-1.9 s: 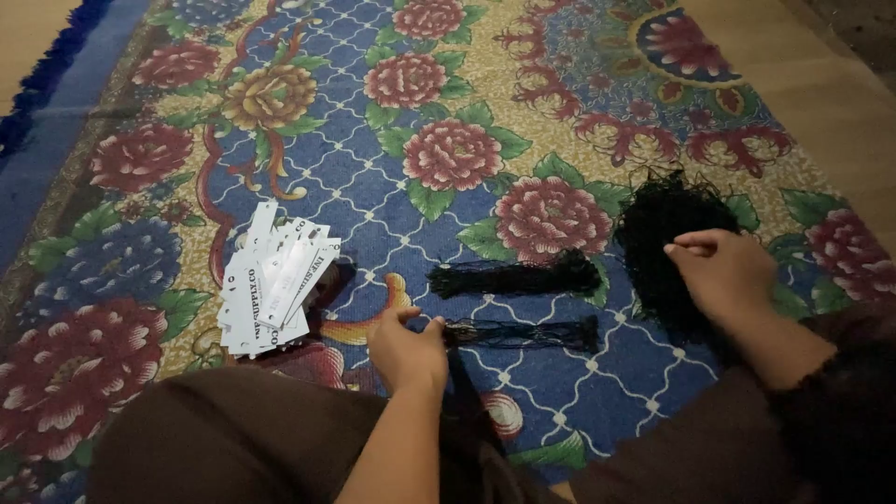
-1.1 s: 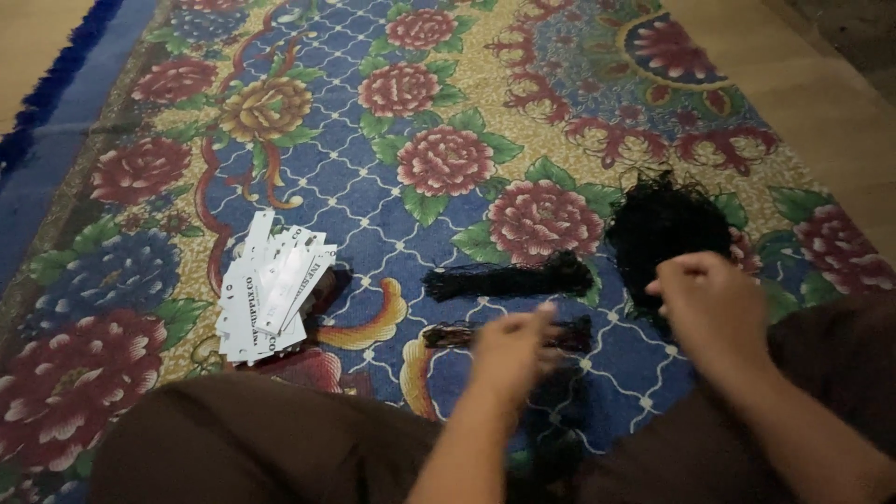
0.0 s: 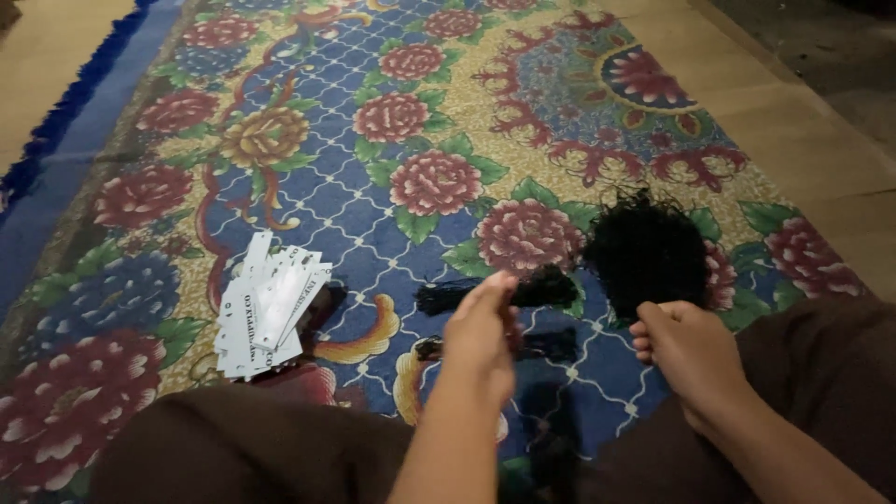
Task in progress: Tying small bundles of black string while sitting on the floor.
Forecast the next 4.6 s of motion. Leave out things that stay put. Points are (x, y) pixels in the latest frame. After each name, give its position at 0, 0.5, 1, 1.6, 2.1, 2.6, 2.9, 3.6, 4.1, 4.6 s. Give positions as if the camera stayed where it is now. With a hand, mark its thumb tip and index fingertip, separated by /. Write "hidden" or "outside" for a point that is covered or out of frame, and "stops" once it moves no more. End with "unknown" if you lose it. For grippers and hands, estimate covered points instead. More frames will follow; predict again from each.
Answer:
black string piece: (577, 305) (501, 333) (495, 338) hidden hidden hidden hidden hidden hidden hidden
black string piece: hidden hidden hidden hidden (594, 269) (614, 285) (621, 283) (640, 289) (604, 306) (546, 346)
left hand: (496, 285)/(504, 275) (421, 335)/(418, 335) (415, 344)/(411, 348) (418, 342)/(392, 345) (407, 338)/(384, 343) (407, 341)/(382, 345) (405, 344)/(381, 347) (402, 349)/(381, 351) (446, 341)/(452, 340) (540, 338)/(550, 341)
right hand: (649, 314)/(633, 335) (581, 335)/(578, 336) (580, 341)/(581, 336) (596, 279)/(587, 262) (603, 271)/(604, 273) (629, 290)/(623, 288) (632, 282)/(633, 284) (655, 283)/(655, 274) (622, 305)/(616, 289) (560, 356)/(555, 334)

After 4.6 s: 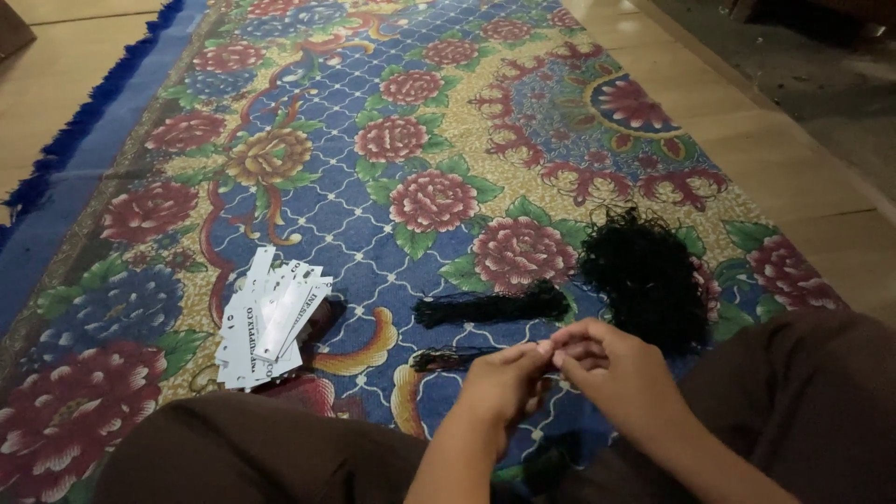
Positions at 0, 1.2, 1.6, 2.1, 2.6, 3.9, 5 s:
black string piece: (550, 356) (497, 344) (496, 347) (497, 347) hidden hidden hidden
black string piece: hidden hidden hidden hidden hidden (581, 333) (530, 323)
left hand: (544, 348)/(554, 351) (420, 352)/(419, 351) (415, 360)/(419, 363) (425, 363)/(414, 368) (394, 355)/(395, 365) (565, 304)/(568, 349) (453, 319)/(468, 317)
right hand: (564, 366)/(559, 344) (574, 342)/(585, 334) (574, 347)/(585, 334) (570, 351)/(575, 342) (683, 320)/(702, 309) (591, 335)/(575, 363) (606, 320)/(585, 329)

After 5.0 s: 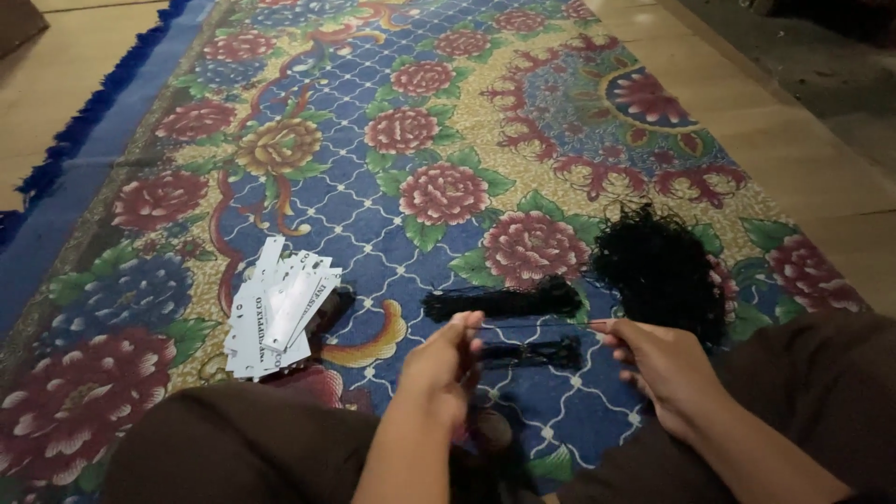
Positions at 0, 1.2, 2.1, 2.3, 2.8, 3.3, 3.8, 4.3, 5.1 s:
black string piece: (536, 325) (508, 347) (505, 342) (506, 338) (508, 333) hidden hidden hidden hidden
left hand: (458, 318)/(473, 317) (425, 355)/(428, 358) (429, 346)/(422, 350) (428, 343)/(421, 345) (428, 334)/(419, 342) (410, 324)/(412, 332) (420, 327)/(426, 339) (423, 326)/(429, 338) (587, 302)/(591, 305)
right hand: (614, 324)/(592, 332) (587, 345)/(592, 353) (584, 346)/(590, 342) (582, 339)/(590, 336) (585, 332)/(591, 334) (587, 327)/(596, 331) (688, 309)/(706, 302) (689, 307)/(709, 305) (663, 289)/(671, 286)

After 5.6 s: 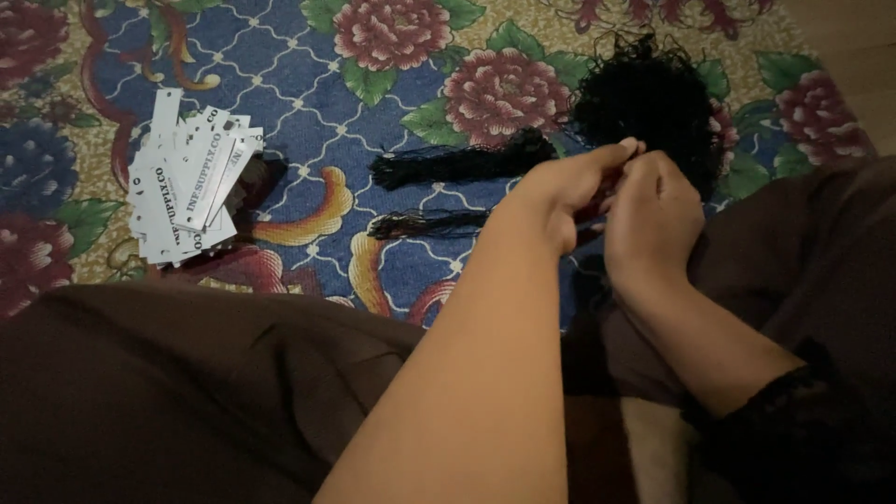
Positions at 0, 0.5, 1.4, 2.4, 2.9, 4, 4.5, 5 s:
black string piece: (636, 154) (634, 169) (611, 172) (568, 198) (499, 203) hidden hidden hidden
left hand: (628, 140)/(636, 174) (620, 172)/(632, 176) (606, 159)/(612, 171) (573, 200)/(565, 199) (403, 199)/(414, 200) (374, 215)/(341, 228) (391, 206)/(350, 207) (554, 186)/(557, 177)
right hand: (649, 162)/(614, 195) (677, 166)/(650, 174) (635, 173)/(616, 214) (579, 203)/(582, 249) (580, 203)/(578, 236) (576, 191)/(575, 170) (581, 174)/(584, 176) (573, 165)/(576, 164)

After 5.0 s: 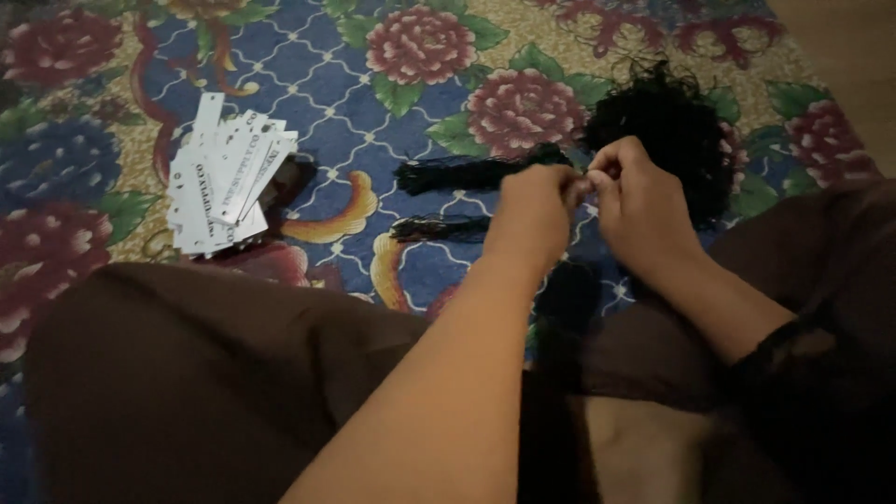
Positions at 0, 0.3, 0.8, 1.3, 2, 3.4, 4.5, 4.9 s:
black string piece: (585, 176) (600, 175) (612, 184) (577, 204) (643, 186) (625, 178) (561, 193) (452, 215)
left hand: (578, 192)/(580, 185) (580, 175)/(583, 179) (547, 209)/(555, 202) (528, 215)/(532, 223) (584, 225)/(581, 225) (618, 177)/(620, 177) (496, 203)/(493, 211) (408, 190)/(419, 196)
right hand: (597, 174)/(599, 173) (621, 183)/(616, 179) (669, 175)/(654, 164) (625, 211)/(621, 198) (724, 159)/(719, 135) (635, 195)/(618, 189) (644, 188)/(643, 191) (652, 200)/(650, 178)

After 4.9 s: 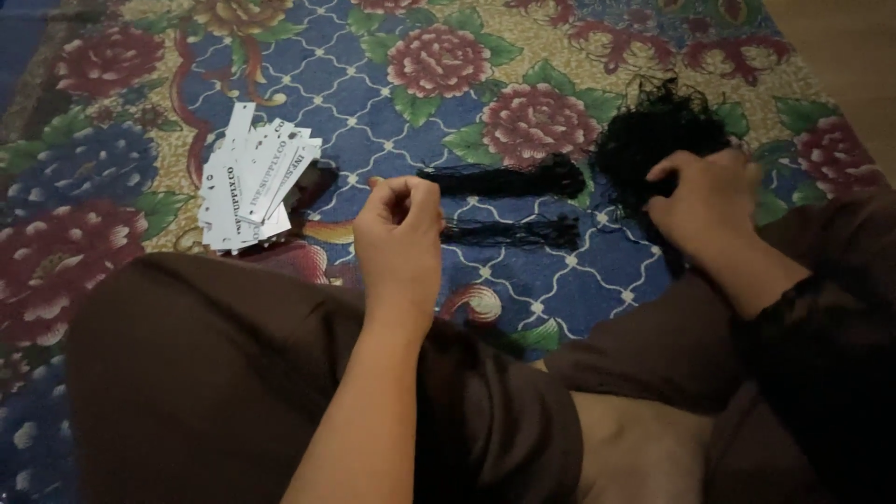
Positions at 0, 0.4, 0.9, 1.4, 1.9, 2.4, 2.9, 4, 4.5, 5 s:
black string piece: (469, 213) (457, 218) (504, 223) (530, 229) (542, 225) (501, 220) (492, 222) hidden hidden hidden
black string piece: hidden hidden hidden hidden hidden hidden hidden (605, 158) (644, 167) (625, 181)
left hand: (428, 188)/(438, 194) (417, 201)/(430, 209) (485, 228)/(486, 219) (519, 236)/(530, 221) (519, 237)/(527, 236) (421, 220)/(422, 224) (420, 234)/(415, 233) (415, 220)/(408, 215) (440, 219)/(426, 201) (492, 237)/(487, 214)
right hand: (662, 206)/(660, 184) (658, 201)/(659, 172) (542, 230)/(535, 186) (536, 237)/(530, 226) (562, 208)/(560, 202) (578, 218)/(586, 212) (563, 231)/(570, 220) (623, 166)/(620, 168) (658, 153)/(658, 156) (640, 170)/(653, 171)

